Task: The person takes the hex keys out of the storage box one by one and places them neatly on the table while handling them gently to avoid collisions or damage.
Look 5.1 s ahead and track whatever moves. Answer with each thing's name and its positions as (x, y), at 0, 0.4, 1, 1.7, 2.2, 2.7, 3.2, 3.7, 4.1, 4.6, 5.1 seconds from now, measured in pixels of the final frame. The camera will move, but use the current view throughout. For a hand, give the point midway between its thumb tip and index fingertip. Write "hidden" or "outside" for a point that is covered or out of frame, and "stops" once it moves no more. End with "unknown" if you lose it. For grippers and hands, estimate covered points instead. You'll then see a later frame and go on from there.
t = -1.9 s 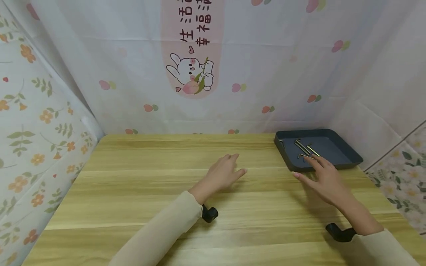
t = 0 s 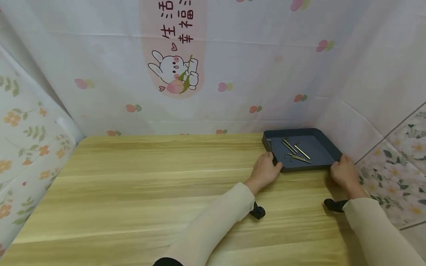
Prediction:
dark gray storage tray: (302, 149) (298, 150) (290, 154) (280, 156) (279, 156) (268, 155) (256, 153) (245, 152) (231, 152) (220, 153) (219, 155)
left hand: (278, 155) (274, 153) (263, 155) (247, 157) (245, 152) (233, 150) (222, 149) (211, 149) (196, 151) unknown
right hand: (345, 156) (339, 156) (329, 158) (320, 155) (316, 154) (306, 153) (294, 151) (282, 149) (269, 149) (258, 149) (257, 151)

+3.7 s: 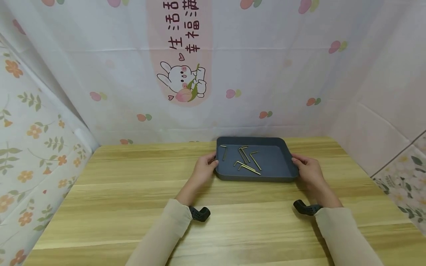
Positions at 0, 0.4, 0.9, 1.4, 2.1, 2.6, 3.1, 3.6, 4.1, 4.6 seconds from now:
dark gray storage tray: (255, 159) (241, 159) (230, 160) (229, 161) (227, 168) (227, 173) stops
left hand: (220, 156) (205, 158) unknown
right hand: (295, 155) (280, 155) (269, 156) (268, 157) (269, 162) (269, 167) (267, 163) stops

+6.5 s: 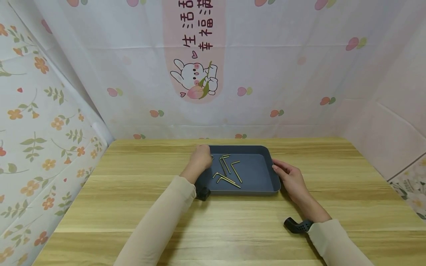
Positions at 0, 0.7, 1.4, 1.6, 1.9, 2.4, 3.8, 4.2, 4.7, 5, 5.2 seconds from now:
small gold hex key: (213, 157) (214, 162) (216, 162) (215, 162) (214, 162) (209, 154) (173, 153) (170, 156) (166, 159) stops
left hand: (212, 158) (217, 165) (218, 164) (218, 162) (217, 158) (211, 153) (176, 151) (172, 155) (166, 157) stops

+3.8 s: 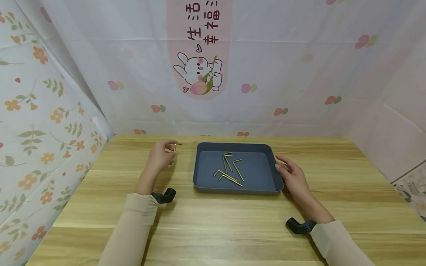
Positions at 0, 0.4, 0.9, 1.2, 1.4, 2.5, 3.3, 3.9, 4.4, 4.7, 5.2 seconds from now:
small gold hex key: (174, 150) (171, 152) (168, 155) (167, 156) (167, 156) hidden (168, 162) stops
left hand: (178, 148) (173, 152) (167, 154) (166, 155) (166, 155) (197, 142) (216, 152) (222, 157) stops

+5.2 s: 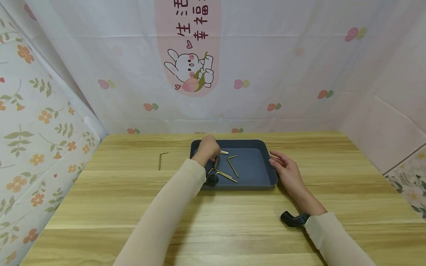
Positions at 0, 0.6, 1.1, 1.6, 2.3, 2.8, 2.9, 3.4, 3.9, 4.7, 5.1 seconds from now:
medium gold hex key: (218, 160) (216, 158) (216, 156) (214, 151) (202, 149) (188, 149) (183, 149) (173, 151) (166, 154) (159, 158) (158, 160)
left hand: (219, 151) (218, 150) (219, 150) (220, 146) (207, 142) (190, 140) (187, 140) (176, 141) (169, 146) (162, 151) (160, 152)

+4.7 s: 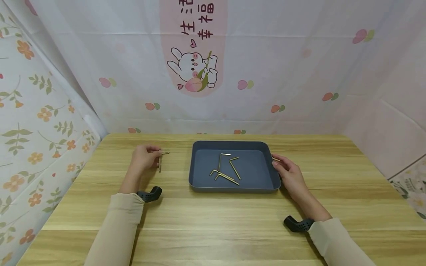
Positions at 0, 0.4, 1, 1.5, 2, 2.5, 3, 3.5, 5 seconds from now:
medium gold hex key: (160, 159) (159, 160) (159, 161) (159, 160) (159, 161) (160, 160) (165, 161) (169, 160) hidden
left hand: (163, 152) (161, 152) (162, 153) (162, 153) (161, 154) (162, 155) (165, 155) (171, 153) (213, 151)

